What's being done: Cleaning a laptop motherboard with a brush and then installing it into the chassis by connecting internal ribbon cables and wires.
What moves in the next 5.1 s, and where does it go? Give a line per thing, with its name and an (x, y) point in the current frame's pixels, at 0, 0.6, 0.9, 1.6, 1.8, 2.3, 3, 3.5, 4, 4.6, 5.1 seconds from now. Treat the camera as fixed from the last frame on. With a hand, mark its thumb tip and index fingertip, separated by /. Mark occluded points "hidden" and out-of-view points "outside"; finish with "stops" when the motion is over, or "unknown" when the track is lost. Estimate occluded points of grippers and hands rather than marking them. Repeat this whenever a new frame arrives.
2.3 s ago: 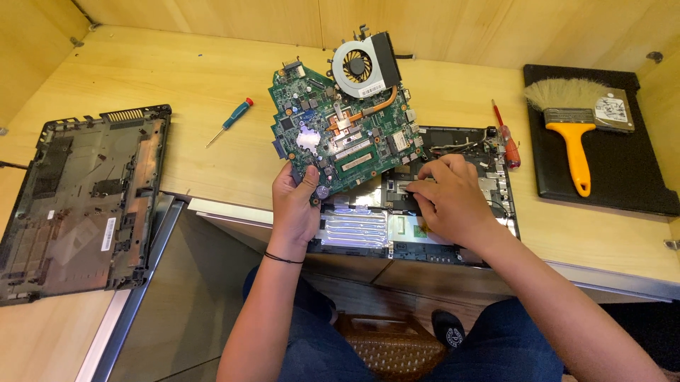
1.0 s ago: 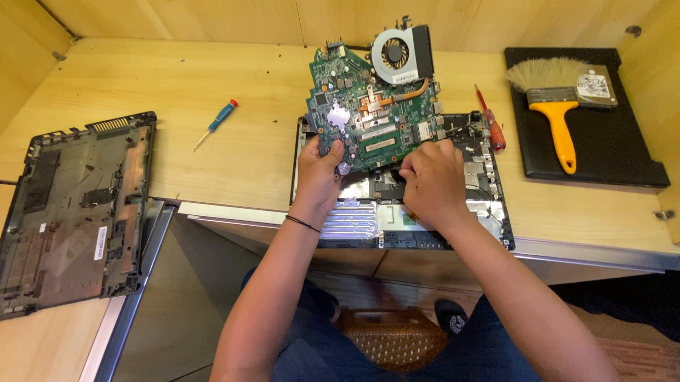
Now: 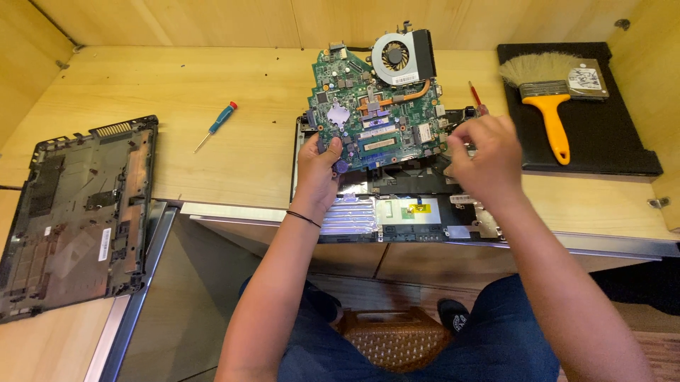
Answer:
green motherboard with fan: (374, 109) (380, 122) (408, 145) (325, 134) (300, 178) (253, 216) (306, 217) (426, 161) (418, 162) (415, 167) (415, 171)
red screwdriver: (479, 105) (485, 113) (514, 103) (497, 118) (507, 149) stops
thin cable bundle with connectors: (455, 125) (455, 125) (455, 125) (455, 125) (455, 125) (449, 133) (447, 109) (518, 66) (495, 89) (514, 83) (508, 90)
left hand: (340, 134)/(341, 130) (338, 137)/(339, 138) (357, 154)/(357, 156) (285, 178)/(284, 165) (265, 226)/(254, 201) (222, 271)/(210, 242) (255, 259)/(259, 237) (374, 167)/(377, 171) (376, 172)/(374, 171) (358, 177)/(352, 159) (363, 183)/(347, 154)
right hand: (450, 140)/(456, 142) (494, 133)/(502, 112) (551, 114)/(542, 103) (516, 130)/(508, 126) (490, 166)/(477, 160) (474, 161)/(472, 160) (450, 113)/(446, 113) (490, 85)/(489, 73) (469, 103)/(468, 101) (483, 102)/(482, 99) (480, 105)/(479, 98)

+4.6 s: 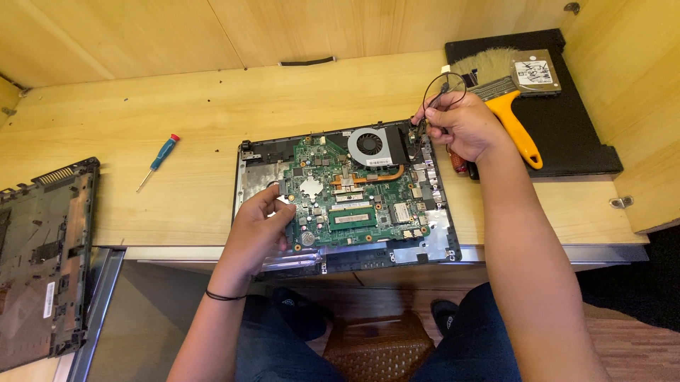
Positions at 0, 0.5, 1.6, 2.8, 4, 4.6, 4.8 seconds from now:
green motherboard with fan: (355, 191) (357, 195) (350, 185) (345, 176) (339, 198) (397, 210) (397, 217)
thin cable bundle with connectors: (442, 95) (435, 103) (445, 108) (462, 107) (478, 95) (483, 90) (487, 91)
left hand: (292, 210)/(290, 189) (299, 216)/(284, 184) (284, 203)/(280, 184) (280, 199)/(275, 179) (275, 227)/(268, 204) (318, 220)/(318, 199) (322, 224)/(322, 204)
right hand: (423, 114)/(422, 111) (419, 117)/(417, 110) (425, 128)/(414, 114) (429, 129)/(416, 114) (428, 102)/(436, 109) (435, 94)/(440, 105) (434, 95)/(437, 107)

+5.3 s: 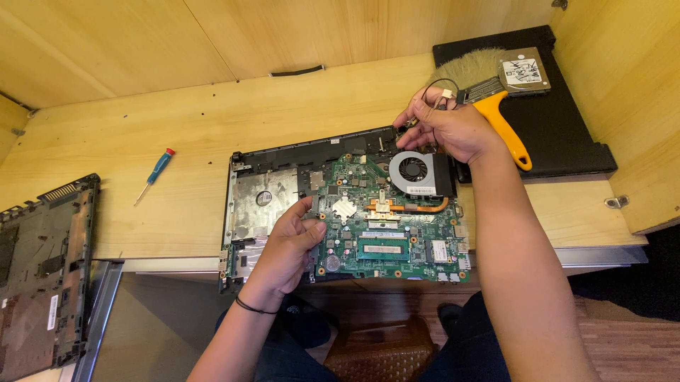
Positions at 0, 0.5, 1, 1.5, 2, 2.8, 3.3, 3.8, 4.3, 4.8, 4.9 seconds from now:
green motherboard with fan: (391, 218) (366, 231) (367, 226) (366, 226) (393, 219) (382, 214) (363, 239) (294, 211) (351, 192) (350, 193) (341, 190)
thin cable bundle with connectors: (440, 99) (444, 96) (429, 113) (416, 132) (455, 186) (451, 180) (447, 191) (435, 188) (441, 179) stops
left hand: (319, 225)/(319, 203) (298, 243)/(296, 214) (300, 240)/(294, 211) (297, 243)/(294, 215) (323, 229)/(323, 212) (316, 235)/(314, 215) (295, 255)/(293, 230) (226, 257)/(221, 225) (291, 213)/(284, 190) (287, 211)/(277, 182) (280, 210)/(269, 181)
right hand: (411, 100)/(412, 112) (416, 107)/(419, 102) (426, 113)/(421, 104) (399, 141)/(398, 145) (382, 157)/(387, 157) (390, 146)/(391, 143) (388, 153)/(373, 157) (394, 152)/(393, 151) (417, 150)/(422, 148) (419, 150)/(420, 149) (416, 160)/(418, 156)

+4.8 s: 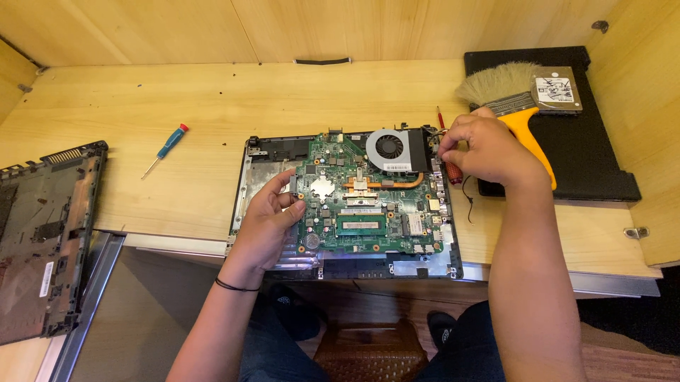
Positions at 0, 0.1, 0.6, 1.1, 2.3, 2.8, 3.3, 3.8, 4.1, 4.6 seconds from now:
green motherboard with fan: (368, 193) (359, 189) (277, 181) (237, 222) (286, 239) (281, 246) (277, 250) (280, 241) (309, 226) (380, 206)
thin cable bundle with connectors: (465, 186) (465, 185) (463, 103) (436, 105) (447, 113) (439, 124) (428, 132) (430, 133) (459, 125) (368, 178)
left hand: (302, 204)/(295, 173) (296, 203)/(287, 170) (214, 238)/(200, 199) (185, 287)/(169, 249) (220, 298)/(195, 258) (218, 305)/(194, 266) (214, 309)/(189, 270) (218, 299)/(192, 261) (241, 271)/(222, 231) (321, 218)/(309, 188)
right hand: (444, 157)/(444, 157) (439, 167)/(442, 164) (416, 167)/(429, 161) (427, 164)/(434, 169) (391, 162)/(389, 162) (393, 158)/(385, 161) (400, 164)/(382, 162) (403, 164)/(382, 161) (415, 140)/(393, 142) (414, 245)/(419, 202)

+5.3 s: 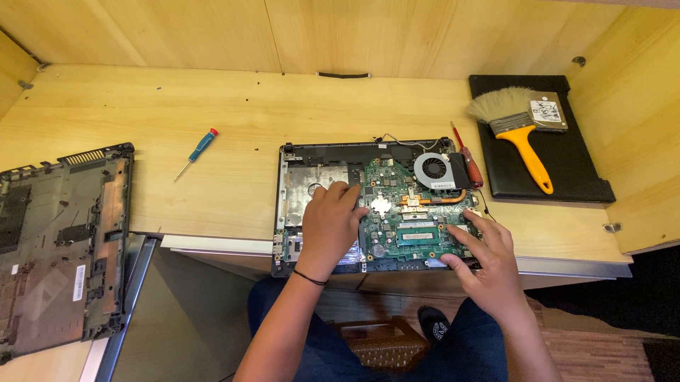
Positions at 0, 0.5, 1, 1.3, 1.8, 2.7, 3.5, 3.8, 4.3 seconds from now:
green motherboard with fan: (414, 208) (416, 209) (419, 207) (420, 208) (423, 208) (422, 210) (431, 208) (432, 208) (428, 213)
thin cable bundle with connectors: (478, 195) (478, 195) (478, 195) (518, 127) (495, 118) (515, 122) (513, 128) (504, 129) (493, 130)
left hand: (365, 210)/(357, 189) (361, 208)/(359, 191) (362, 208)/(365, 193) (363, 207)/(367, 193) (367, 208)/(372, 195) (449, 194)/(458, 166) (452, 269)/(483, 241) (441, 269)/(477, 246) (443, 275)/(471, 250)
right hand: (443, 258)/(449, 228) (447, 262)/(441, 231) (469, 247)/(459, 222) (470, 174)/(471, 146) (446, 142)/(450, 139) (456, 139)/(457, 140) (455, 141)/(457, 143) (448, 145)/(454, 145) (446, 144)/(448, 144)

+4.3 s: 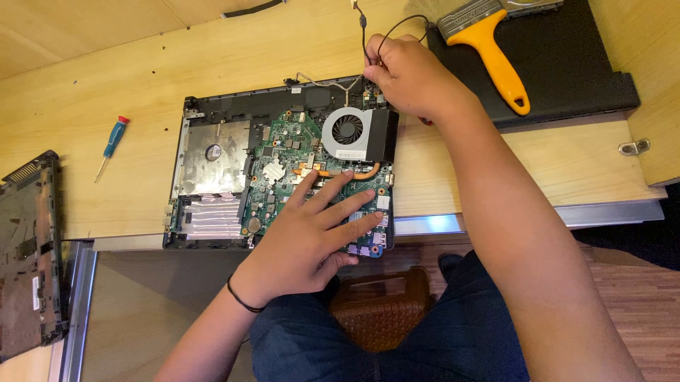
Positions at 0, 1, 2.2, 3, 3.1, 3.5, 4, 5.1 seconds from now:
green motherboard with fan: (322, 178) (254, 186) (242, 178) (243, 174) (244, 175) (243, 176) (242, 177) (251, 181)
black laptop chassis: (282, 168) (251, 153) (236, 153) (238, 152) (239, 153) (238, 153) (241, 151) (242, 148)
thin cable bundle with connectors: (374, 38) (347, 70) (330, 102) (332, 99) (331, 102) (332, 105) (334, 109) (330, 82)
left hand: (354, 255)/(382, 220) (241, 264)/(278, 243) (261, 252)/(251, 239) (264, 249)/(257, 239) (265, 249)/(259, 236) (263, 252)/(247, 226) (256, 237)/(250, 214) (266, 146)/(264, 110)
right hand: (369, 71)/(372, 70) (348, 112)/(351, 116) (339, 173)/(318, 138) (337, 169)/(317, 132) (336, 169)/(316, 136) (333, 163)/(313, 136) (334, 151)/(309, 130) (330, 134)/(323, 122)

